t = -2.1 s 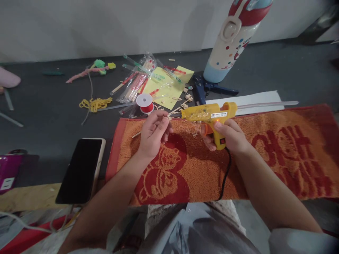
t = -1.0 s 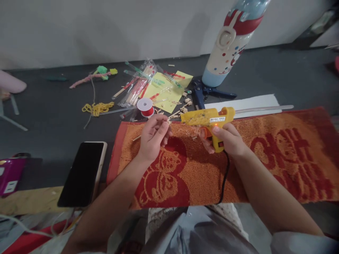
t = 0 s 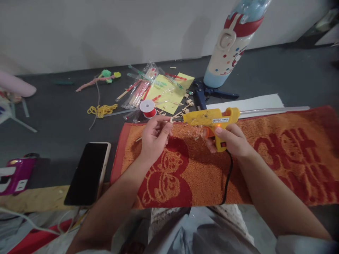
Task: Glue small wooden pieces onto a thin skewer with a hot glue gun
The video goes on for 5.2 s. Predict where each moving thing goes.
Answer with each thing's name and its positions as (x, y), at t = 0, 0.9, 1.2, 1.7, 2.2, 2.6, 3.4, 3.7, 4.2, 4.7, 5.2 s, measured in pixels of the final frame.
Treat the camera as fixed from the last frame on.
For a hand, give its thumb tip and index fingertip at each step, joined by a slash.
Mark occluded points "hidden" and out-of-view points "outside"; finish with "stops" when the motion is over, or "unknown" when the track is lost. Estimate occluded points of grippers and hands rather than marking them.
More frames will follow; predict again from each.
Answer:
yellow hot glue gun: (215, 121) (249, 105) (243, 114) (238, 119) stops
small cluster of glued wooden pieces: (171, 121) (167, 116) (165, 115) (183, 131) (192, 140) (191, 140) (182, 133) (176, 127) stops
left hand: (173, 123)/(170, 121) (169, 118)/(166, 117) (168, 117)/(165, 117) (186, 132)/(181, 133) (192, 143)/(189, 144) (192, 143)/(188, 145) (185, 135)/(181, 135) (175, 128)/(174, 128) (174, 130)/(175, 129) (172, 129)/(174, 128) (177, 128)/(176, 127)
right hand: (214, 129)/(207, 138) (234, 115)/(237, 115) (241, 124)/(247, 117) (231, 109)/(232, 112) (183, 103)/(183, 103) (169, 106)/(167, 109) (187, 126)/(187, 124) (184, 130)/(184, 123) (186, 129)/(184, 126) (186, 131)/(185, 129) (187, 128)/(185, 129)

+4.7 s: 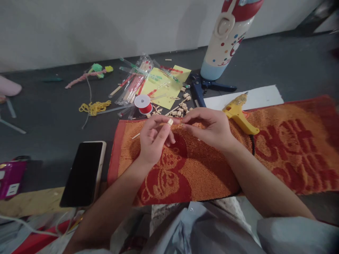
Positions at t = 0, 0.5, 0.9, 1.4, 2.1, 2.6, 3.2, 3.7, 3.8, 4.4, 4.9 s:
small cluster of glued wooden pieces: (171, 122) (173, 121) (179, 124) (181, 125) (178, 125) (182, 127) (180, 126) (179, 123) (179, 122) (181, 126) (181, 127)
left hand: (169, 124)/(170, 123) (173, 123)/(172, 123) (179, 126)/(177, 126) (180, 127)/(178, 128) (180, 127)/(177, 129) (181, 130)/(182, 125) (180, 131)/(179, 127) (182, 126)/(177, 124) (182, 123)/(177, 123) (184, 128)/(177, 126) (184, 129)/(176, 128)

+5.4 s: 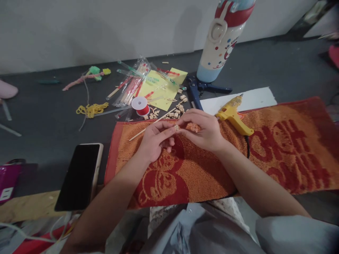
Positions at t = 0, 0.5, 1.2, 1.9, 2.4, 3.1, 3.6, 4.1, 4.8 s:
yellow hot glue gun: (230, 113) (230, 113) (230, 113) (232, 110) (274, 100) (215, 116) (207, 118) stops
small cluster of glued wooden pieces: (176, 127) (173, 127) (170, 123) (171, 123) (171, 124) (168, 119) stops
left hand: (180, 129)/(173, 130) (176, 128)/(170, 129) (172, 124)/(166, 127) (175, 124)/(167, 125) (173, 124)/(166, 125) (170, 121)/(165, 123) (170, 120)/(166, 122) (172, 123)/(169, 121) (172, 122)/(169, 121)
right hand: (177, 129)/(178, 127) (175, 131)/(175, 126) (197, 125)/(200, 128) (230, 117)/(237, 114) (254, 110)/(248, 115) (212, 122)/(204, 133) (209, 124)/(203, 135) (208, 125)/(202, 137) (208, 125)/(205, 137)

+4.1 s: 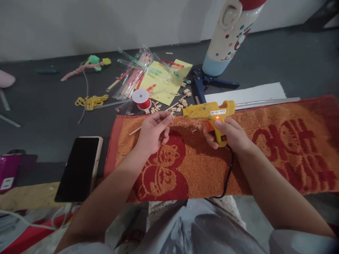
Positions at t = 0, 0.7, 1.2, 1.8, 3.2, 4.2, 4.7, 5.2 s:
yellow hot glue gun: (213, 115) (214, 114) (214, 113) (213, 113) (235, 107) (238, 106) stops
right hand: (214, 121)/(205, 133) (213, 121)/(209, 133) (214, 120)/(207, 133) (212, 120)/(206, 133) (236, 115)/(244, 104) (180, 101)/(179, 103) (161, 97)/(161, 99) (162, 94)/(161, 97)

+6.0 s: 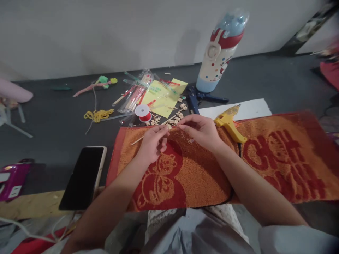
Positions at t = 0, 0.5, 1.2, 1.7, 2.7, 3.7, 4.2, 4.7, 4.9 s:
small cluster of glued wooden pieces: (169, 126) (174, 131) (175, 132) (175, 133) (171, 131) (157, 131) (158, 132) stops
tiny wooden piece: (179, 126) (181, 130) (178, 131) (178, 133) hidden hidden hidden hidden hidden
left hand: (173, 127)/(168, 130) (176, 130)/(172, 133) (177, 132)/(172, 134) (177, 134)/(171, 134) (174, 130)/(167, 135) (160, 130)/(156, 133) (166, 136)/(164, 138) (163, 137)/(161, 136) (164, 131)/(160, 134)
right hand: (180, 126)/(179, 126) (180, 131)/(182, 129) (179, 132)/(179, 132) (180, 133)/(179, 133) (179, 130)/(178, 130) (172, 135)/(174, 138) unknown

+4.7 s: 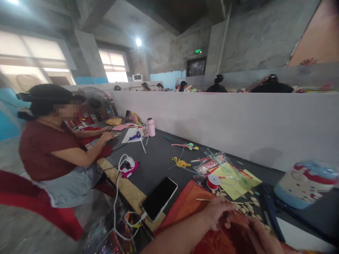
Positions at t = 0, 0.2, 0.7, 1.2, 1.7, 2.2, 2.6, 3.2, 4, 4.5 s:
small cluster of glued wooden pieces: (233, 203) (233, 203) (245, 210) (244, 205) (251, 211) (255, 222) (255, 223) (257, 221) (257, 224) (259, 226)
tiny wooden piece: hidden hidden hidden hidden (269, 222) (257, 223) (257, 224) hidden hidden hidden
left hand: (237, 209)/(232, 207) (239, 205)/(232, 204) (247, 209)/(240, 208) (246, 206)/(238, 204) (253, 211)/(246, 211) (260, 224)/(249, 219) (259, 225)/(248, 220) (261, 223)/(249, 219) (261, 227)/(254, 221) (261, 230)/(259, 223)
right hand: (244, 225)/(240, 223) (244, 223)/(240, 222) (254, 222)/(251, 221) (256, 224)/(252, 225) (276, 227)/(273, 226) (263, 224)/(259, 224) (264, 223)/(255, 226) (260, 224)/(254, 218) (260, 226)/(254, 221) (262, 229)/(258, 227)

